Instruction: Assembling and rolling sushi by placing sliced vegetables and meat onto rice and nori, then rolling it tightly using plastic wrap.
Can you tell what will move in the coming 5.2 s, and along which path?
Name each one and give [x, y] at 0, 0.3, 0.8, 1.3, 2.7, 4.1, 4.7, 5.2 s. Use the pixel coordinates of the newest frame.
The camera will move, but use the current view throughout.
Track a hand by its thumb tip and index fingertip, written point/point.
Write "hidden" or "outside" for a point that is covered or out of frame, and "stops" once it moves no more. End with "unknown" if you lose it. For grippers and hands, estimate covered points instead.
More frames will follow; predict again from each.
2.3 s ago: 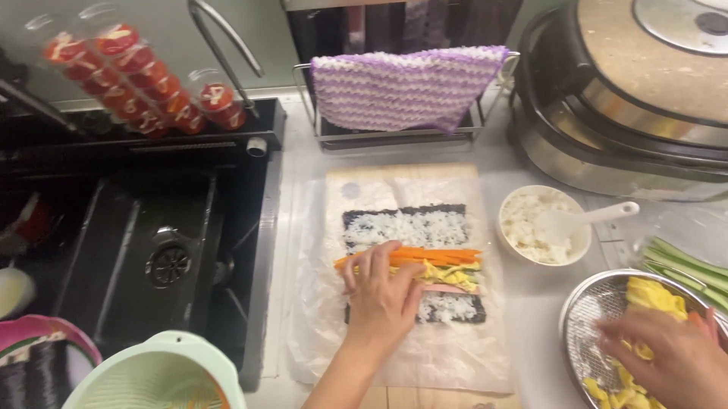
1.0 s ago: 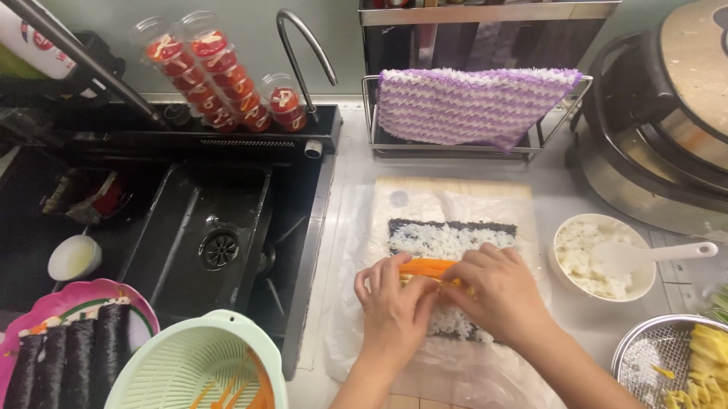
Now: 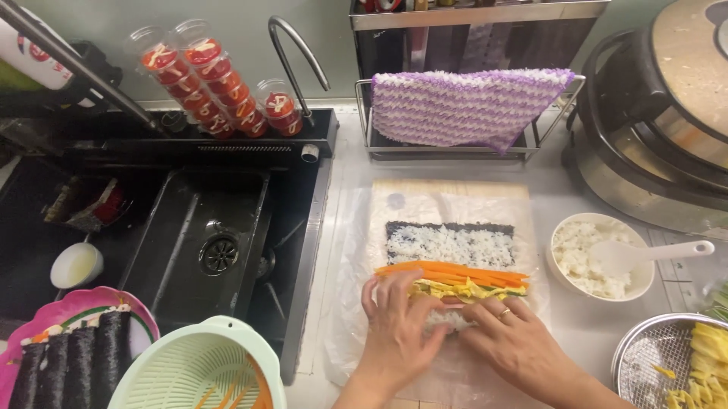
nori sushi roll with rice and fillings: [449, 273] [448, 271] [449, 270] [450, 261] [452, 253] [452, 253] [451, 257] [452, 259]
left hand: [444, 322]/[438, 310] [443, 324]/[441, 318] [451, 330]/[436, 275] [444, 303]/[443, 259] [443, 250]/[413, 251] [446, 275]/[451, 239] [452, 282]/[441, 248] [447, 280]/[442, 245]
right hand: [474, 330]/[470, 335] [485, 314]/[465, 317] [490, 309]/[474, 302] [474, 298]/[465, 256] [460, 253]/[480, 242] [465, 281]/[471, 239] [468, 284]/[478, 250] [458, 285]/[466, 250]

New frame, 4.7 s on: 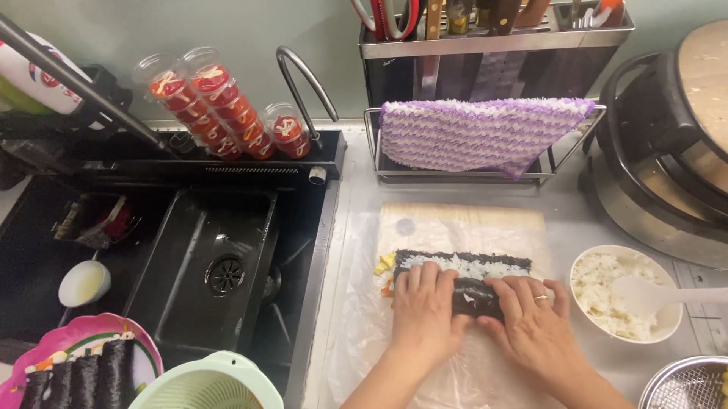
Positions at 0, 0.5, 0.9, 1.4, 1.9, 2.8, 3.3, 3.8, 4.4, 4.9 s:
nori sushi roll with rice and fillings: [464, 289] [465, 290] [467, 292] [464, 289] [465, 283] [450, 276] [460, 283] [475, 288] [465, 285] [471, 289]
small yellow egg scrap: [384, 264] [384, 264] [384, 264] [384, 264] [384, 264] [384, 264] [409, 253] hidden hidden hidden
left hand: [465, 316]/[453, 279] [459, 313]/[455, 277] [450, 314]/[448, 286] [465, 316]/[442, 276] [449, 307]/[464, 263] [459, 300]/[457, 273] [446, 302]/[456, 280] [475, 305]/[470, 276] [469, 306]/[460, 272] [467, 312]/[468, 273]
right hand: [482, 318]/[492, 282] [471, 318]/[479, 282] [482, 322]/[482, 277] [473, 315]/[485, 278] [484, 307]/[485, 265] [469, 281]/[461, 251] [417, 256]/[434, 260] [666, 387]/[680, 372] [488, 288]/[491, 289] [612, 320]/[606, 313]

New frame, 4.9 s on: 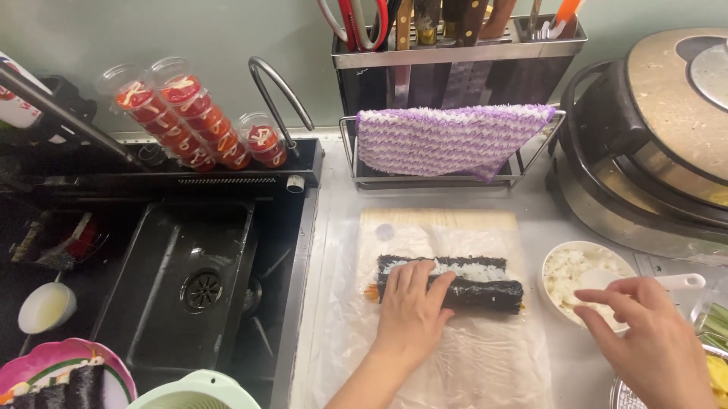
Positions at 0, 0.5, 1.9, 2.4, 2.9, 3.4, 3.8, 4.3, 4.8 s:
white plastic rice paddle: [631, 283] [624, 291] [613, 294] [514, 252] [490, 242] [493, 250] [447, 259] [431, 257] [410, 252]
left hand: [449, 311]/[448, 274] [473, 334]/[471, 286] [474, 338]/[472, 282] [476, 334]/[473, 287] [477, 332]/[471, 286] [473, 335]/[472, 286] [467, 335]/[470, 285] [460, 303]/[469, 280] [457, 299]/[468, 278]
right hand: [583, 310]/[577, 304] [649, 287]/[635, 270] [612, 312]/[627, 324] [535, 259]/[526, 243] [500, 245]/[504, 242] [509, 245]/[516, 253] [461, 253]/[468, 253] [442, 251]/[449, 253] [423, 250]/[429, 247]

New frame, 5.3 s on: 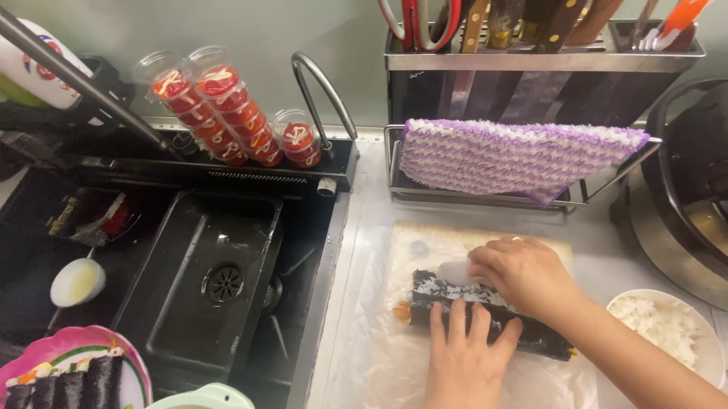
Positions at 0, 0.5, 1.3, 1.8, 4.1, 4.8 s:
nori sushi roll with rice and fillings: [486, 317] [484, 319] [476, 327] [476, 327] [476, 327] [472, 346]
translucent plastic wrap sheet: [512, 369] [512, 369] [484, 363] [481, 358] outside [470, 334]
white plastic rice paddle: [458, 272] [502, 262] [546, 297] [560, 287] [727, 375] [727, 375]
left hand: [497, 342]/[513, 321] [499, 357]/[514, 322] [466, 274]/[465, 257] [487, 263]/[494, 247] outside outside/[478, 372]
right hand: [475, 270]/[479, 264] [514, 267]/[528, 267] [565, 292]/[568, 289] [613, 288]/[589, 293] outside outside/[524, 382]

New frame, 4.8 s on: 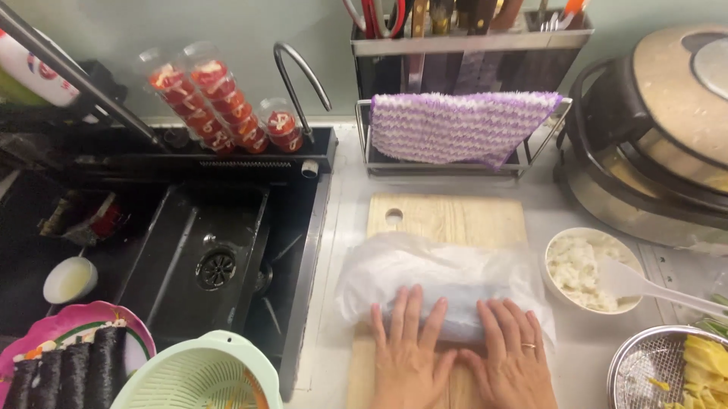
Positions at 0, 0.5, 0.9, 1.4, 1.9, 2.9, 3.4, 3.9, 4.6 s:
translucent plastic wrap sheet: [441, 284] [442, 285] [441, 292] [446, 283] [447, 280] [423, 273] [441, 274] [440, 266] [445, 262]
left hand: [456, 351]/[444, 301] [447, 310]/[431, 303] [452, 348]/[450, 303] [454, 318]/[449, 293] [463, 314]/[442, 278] [454, 347]/[455, 302] [456, 310]/[438, 287] [449, 320]/[440, 281] [454, 304]/[442, 262]
right hand: [463, 350]/[483, 307] [478, 326]/[481, 305] [453, 350]/[457, 306] [462, 326]/[454, 280] [462, 323]/[456, 278] [461, 276]/[453, 245] [460, 321]/[461, 283] [453, 319]/[443, 276] [453, 312]/[447, 264]

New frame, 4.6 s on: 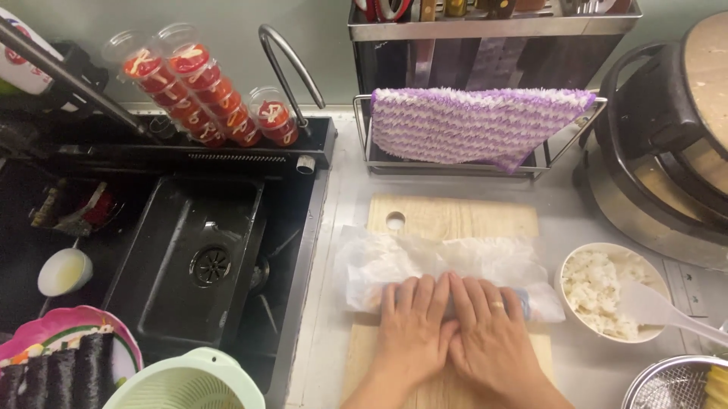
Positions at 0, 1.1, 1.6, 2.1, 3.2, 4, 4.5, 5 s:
nori sushi roll with rice and fillings: [452, 300] [452, 301] [454, 341] [452, 327] [446, 291] [454, 319] [458, 335] [458, 335]
translucent plastic wrap sheet: [449, 275] [447, 277] [436, 296] [445, 266] [448, 253] [441, 271] [450, 288] [450, 370]
left hand: [457, 322]/[445, 276] [440, 350]/[445, 291] [439, 371]/[457, 338] [454, 365]/[444, 311] [447, 298]/[431, 261] [449, 373]/[461, 320] [437, 387]/[422, 348] [414, 379]/[377, 381]
right hand: [456, 330]/[451, 278] [470, 331]/[451, 291] [467, 243]/[469, 246] [470, 303]/[457, 280] [447, 310]/[443, 266] [464, 229]/[469, 219] [498, 253]/[506, 253] unknown

